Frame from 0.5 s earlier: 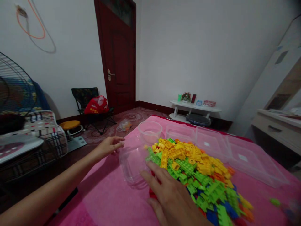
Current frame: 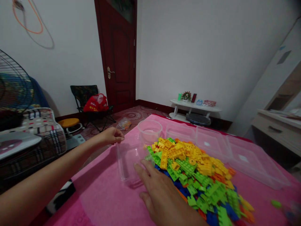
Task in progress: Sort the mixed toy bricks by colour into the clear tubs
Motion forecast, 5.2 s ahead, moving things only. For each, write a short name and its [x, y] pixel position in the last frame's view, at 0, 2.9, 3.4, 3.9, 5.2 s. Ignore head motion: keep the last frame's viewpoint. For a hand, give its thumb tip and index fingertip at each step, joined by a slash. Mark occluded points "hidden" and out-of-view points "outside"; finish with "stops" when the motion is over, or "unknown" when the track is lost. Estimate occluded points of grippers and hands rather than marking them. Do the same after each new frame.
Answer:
clear rectangular tub: [133, 163] hidden hidden [152, 149] [182, 114]
clear round tub: [150, 131] [150, 131] [150, 131] [150, 131] [140, 122]
right hand: [147, 193]/[135, 167] outside unknown

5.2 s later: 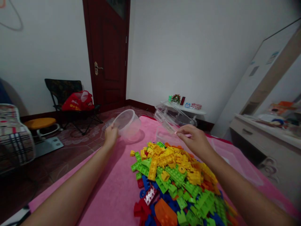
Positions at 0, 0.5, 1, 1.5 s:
clear rectangular tub: [173, 119] [141, 129] [139, 130] [138, 130]
clear round tub: [127, 126] [122, 118] stops
left hand: [118, 129]/[117, 122] [115, 126]/[110, 119] stops
right hand: [179, 133]/[177, 135] [154, 134]/[149, 131] [170, 136]/[168, 136] [149, 134]/[144, 131]

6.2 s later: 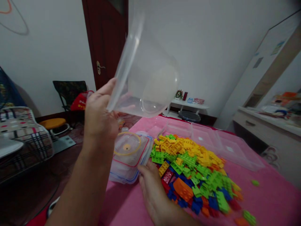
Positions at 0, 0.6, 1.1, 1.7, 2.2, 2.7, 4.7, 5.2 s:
clear round tub: [145, 74] [272, 194] outside [292, 191] stops
stack of clear lids with coloured rims: [129, 156] [157, 154] [157, 154] [157, 154] [157, 154] [157, 154] [129, 156] [125, 152]
left hand: [117, 94]/[120, 81] [232, 184]/[228, 154] [224, 191]/[228, 176] [220, 177]/[221, 171] [192, 148]/[189, 139] [195, 160]/[191, 145] [117, 153]/[113, 158] [113, 144]/[111, 149]
right hand: [136, 172]/[134, 161] [294, 212]/[263, 191] outside outside [264, 141]/[252, 138] [199, 160]/[194, 148] [216, 157]/[211, 157] [214, 159]/[210, 158]

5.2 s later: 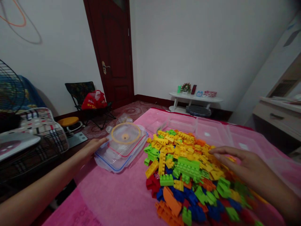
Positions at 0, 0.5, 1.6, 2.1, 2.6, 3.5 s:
pile of colourful toy bricks: [193, 175] [193, 175] [193, 175] [194, 179] [194, 181] [191, 182]
right hand: [214, 155]/[211, 155] [214, 156]/[212, 156] [211, 157]/[217, 154] [212, 150]/[205, 144] outside/[250, 195] [212, 165]/[213, 133]

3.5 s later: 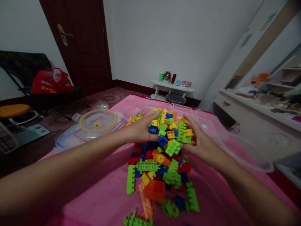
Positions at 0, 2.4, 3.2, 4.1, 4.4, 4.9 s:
pile of colourful toy bricks: [162, 158] [157, 149] [164, 152] [159, 151] [163, 150] [161, 145]
left hand: [161, 139]/[164, 113] [174, 123]/[171, 123] [129, 171]/[143, 147] [158, 130]/[161, 110] [147, 129]/[151, 120] [133, 165]/[148, 139]
right hand: [180, 142]/[184, 115] [177, 125]/[170, 124] [198, 205]/[203, 172] [180, 136]/[183, 123] [147, 217]/[135, 212] [153, 142]/[151, 139]

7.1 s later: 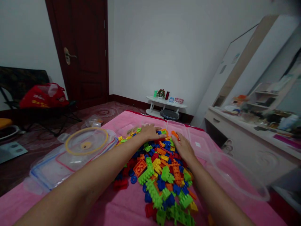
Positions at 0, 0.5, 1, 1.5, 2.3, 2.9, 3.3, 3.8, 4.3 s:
pile of colourful toy bricks: [160, 169] [160, 169] [155, 164] [156, 167] [158, 175] [154, 173] [153, 174] [155, 171] [154, 174]
left hand: [167, 137]/[161, 128] [168, 135]/[163, 136] [169, 148]/[170, 140] [157, 128]/[156, 128] [158, 144]/[157, 140] [146, 171]/[143, 142] [151, 174]/[153, 147] [163, 144]/[156, 132] [165, 140]/[160, 132]
right hand: [172, 136]/[175, 133] [177, 130]/[177, 137] unknown

